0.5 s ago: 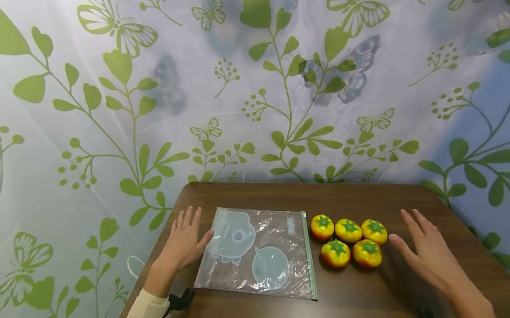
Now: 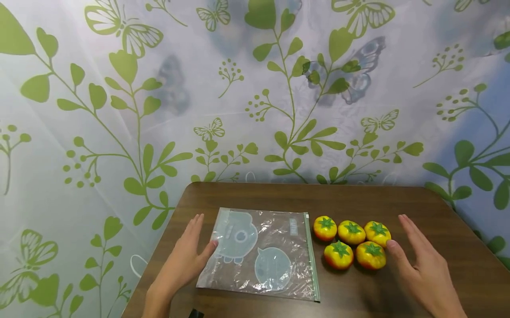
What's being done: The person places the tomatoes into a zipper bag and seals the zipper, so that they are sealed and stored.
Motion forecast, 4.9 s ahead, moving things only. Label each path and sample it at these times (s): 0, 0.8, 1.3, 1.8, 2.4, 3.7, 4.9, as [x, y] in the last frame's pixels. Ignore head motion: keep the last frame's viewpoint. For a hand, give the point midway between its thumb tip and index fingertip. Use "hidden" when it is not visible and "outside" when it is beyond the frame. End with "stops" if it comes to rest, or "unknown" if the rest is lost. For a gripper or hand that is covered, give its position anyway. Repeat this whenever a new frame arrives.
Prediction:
clear zipper bag with blue print: [260, 252] [260, 252] [260, 252] [260, 252] [260, 252] [259, 251] [247, 250]
left hand: [212, 228] [221, 229] [230, 225] [241, 232] [247, 243] [246, 259] [228, 257]
right hand: [401, 229] [382, 225] [348, 219] [326, 219] [312, 220] [306, 224] [302, 229]

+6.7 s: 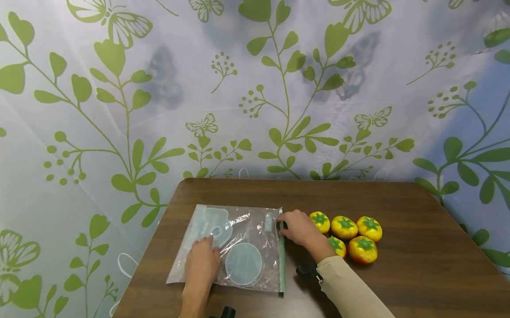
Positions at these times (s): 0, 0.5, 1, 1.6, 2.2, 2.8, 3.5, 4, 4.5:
left hand: [218, 245] [243, 241] [272, 250] [290, 258] [281, 257] [276, 266] [276, 266] [272, 255] [272, 255]

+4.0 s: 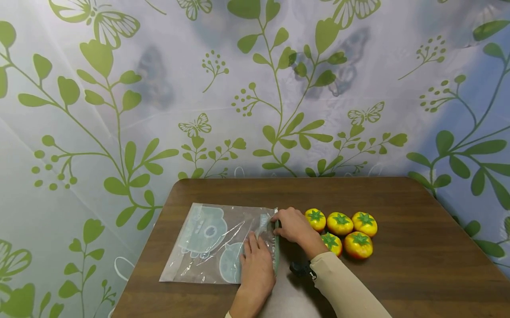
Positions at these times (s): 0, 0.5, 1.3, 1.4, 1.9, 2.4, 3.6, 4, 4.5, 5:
right hand: [276, 228] [276, 229] [286, 227] [290, 226] [319, 223] [347, 227] [399, 233] [397, 231] [388, 227] [378, 226]

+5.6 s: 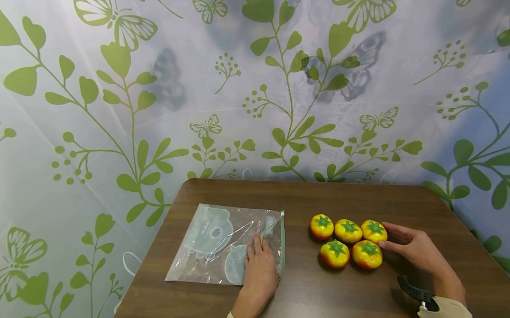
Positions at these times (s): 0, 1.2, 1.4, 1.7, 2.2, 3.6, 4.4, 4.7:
yellow tomato with green stem: [374, 232] [390, 240] [394, 242] [395, 245] [388, 246] [340, 232] [309, 234] [300, 236]
right hand: [384, 234] [403, 239] [406, 240] [408, 243] [400, 243] [349, 230] [319, 231] [309, 234]

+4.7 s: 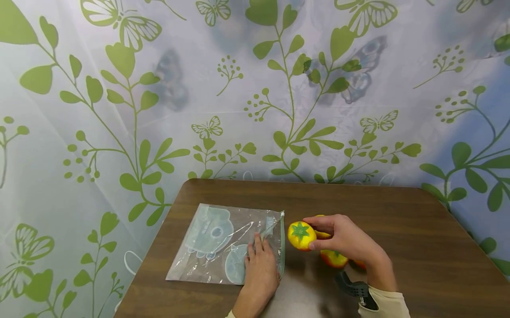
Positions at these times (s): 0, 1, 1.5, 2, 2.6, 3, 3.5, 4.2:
yellow tomato with green stem: [302, 235] [280, 244] [274, 245] [268, 242] [260, 239] [262, 240] [255, 240] [249, 239]
left hand: [274, 257] [273, 255] [273, 256] [273, 254] [267, 248] [269, 248] [268, 246] [267, 244]
right hand: [309, 234] [286, 243] [280, 244] [272, 242] [267, 241] stops

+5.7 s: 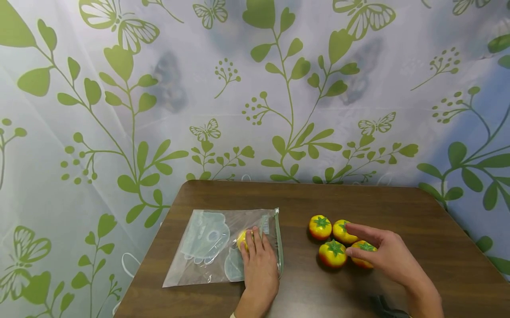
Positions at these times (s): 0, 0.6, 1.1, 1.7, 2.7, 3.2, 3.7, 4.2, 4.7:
yellow tomato with green stem: [364, 254] [364, 254] [364, 254] [364, 254] [371, 251] [363, 245] [347, 235] [329, 231] [315, 231]
right hand: [350, 238] [374, 246] [379, 252] [376, 254] [383, 250] [376, 244] [359, 235] [339, 229] [324, 230]

